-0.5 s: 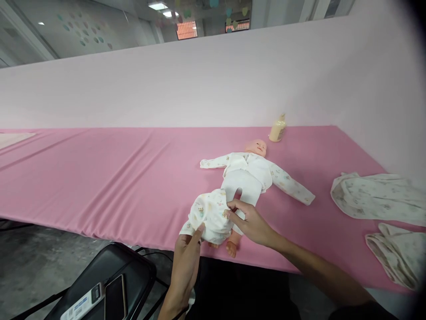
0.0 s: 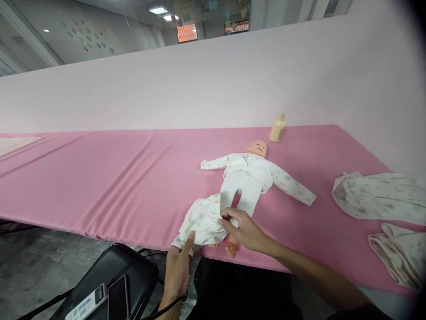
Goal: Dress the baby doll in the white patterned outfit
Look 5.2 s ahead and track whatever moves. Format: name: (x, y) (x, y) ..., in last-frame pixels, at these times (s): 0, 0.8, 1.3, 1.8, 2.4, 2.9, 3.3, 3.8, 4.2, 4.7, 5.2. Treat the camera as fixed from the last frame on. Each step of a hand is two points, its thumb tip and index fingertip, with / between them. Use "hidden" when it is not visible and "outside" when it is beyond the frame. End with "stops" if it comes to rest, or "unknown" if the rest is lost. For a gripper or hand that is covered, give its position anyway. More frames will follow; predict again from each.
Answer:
white patterned baby pants: (203, 222) (203, 223) (204, 221) (210, 213) (210, 214) (205, 216) (208, 215) (209, 218) (210, 221) (211, 230) (212, 231)
left hand: (194, 232)/(194, 222) (198, 238)/(183, 257) (196, 232)/(200, 225) (197, 222)/(199, 208) (205, 226)/(208, 213) (212, 229)/(212, 211) (213, 220)/(213, 209) (209, 217)/(213, 216) (214, 226)/(213, 212) (213, 231)/(212, 215) (212, 233)/(212, 214)
right hand: (222, 219)/(225, 225) (221, 222)/(226, 228) (219, 223)/(226, 227) (219, 219)/(215, 210) (214, 222)/(211, 205) (212, 240)/(211, 230) (221, 262)/(205, 239) (244, 239)/(245, 227) (242, 229)/(235, 227) (236, 221)/(233, 218) (232, 221)/(233, 219)

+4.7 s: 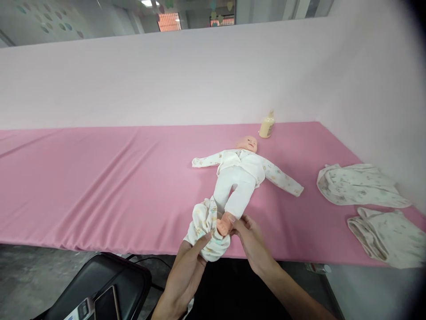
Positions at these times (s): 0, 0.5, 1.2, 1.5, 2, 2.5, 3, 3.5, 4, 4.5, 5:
white patterned baby pants: (208, 228) (210, 229) (218, 234) (219, 230) (221, 227) (220, 227) (220, 225) (220, 224) (222, 225) (226, 228) (226, 226)
left hand: (211, 229)/(208, 213) (211, 232)/(208, 212) (217, 241)/(214, 222) (225, 232)/(222, 215) (222, 233)/(225, 219) (222, 236)/(225, 221) (227, 233)/(227, 218) (228, 233)/(228, 219) (243, 241)/(238, 228) (253, 251)/(243, 231) (246, 244)/(241, 232)
right hand: (233, 217)/(230, 215) (229, 218)/(230, 215) (232, 220)/(233, 215) (233, 224)/(237, 216) (227, 249)/(230, 232) (225, 256)/(221, 222) (223, 260)/(218, 235) (224, 248)/(218, 237) (234, 241)/(227, 230) (239, 239)/(240, 220) (241, 239)/(238, 220)

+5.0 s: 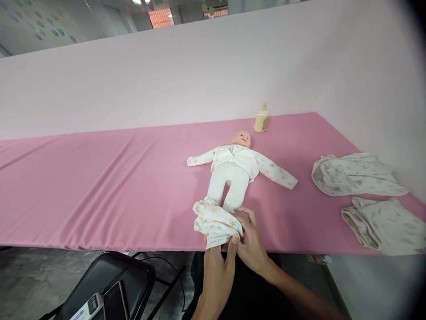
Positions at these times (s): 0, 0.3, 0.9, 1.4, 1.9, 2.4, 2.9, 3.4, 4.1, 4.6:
white patterned baby pants: (216, 222) (216, 219) (217, 216) (219, 217) (222, 218) (222, 222) (222, 214) stops
left hand: (234, 239)/(232, 227) (227, 234)/(235, 238) (222, 224)/(225, 236) (212, 238)/(213, 228) (196, 204)/(200, 195) (205, 207)/(208, 202) (206, 193)/(204, 195) (205, 199)/(208, 192) (207, 194)/(207, 193) (207, 199)/(206, 197)
right hand: (232, 234)/(228, 215) (234, 231)/(227, 220) (233, 231)/(229, 220) (240, 232)/(236, 211) (244, 226)/(239, 208) (246, 224)/(248, 226) (251, 203)/(252, 204) (246, 206)/(241, 206) (244, 206)/(248, 210) (245, 201)/(251, 205)

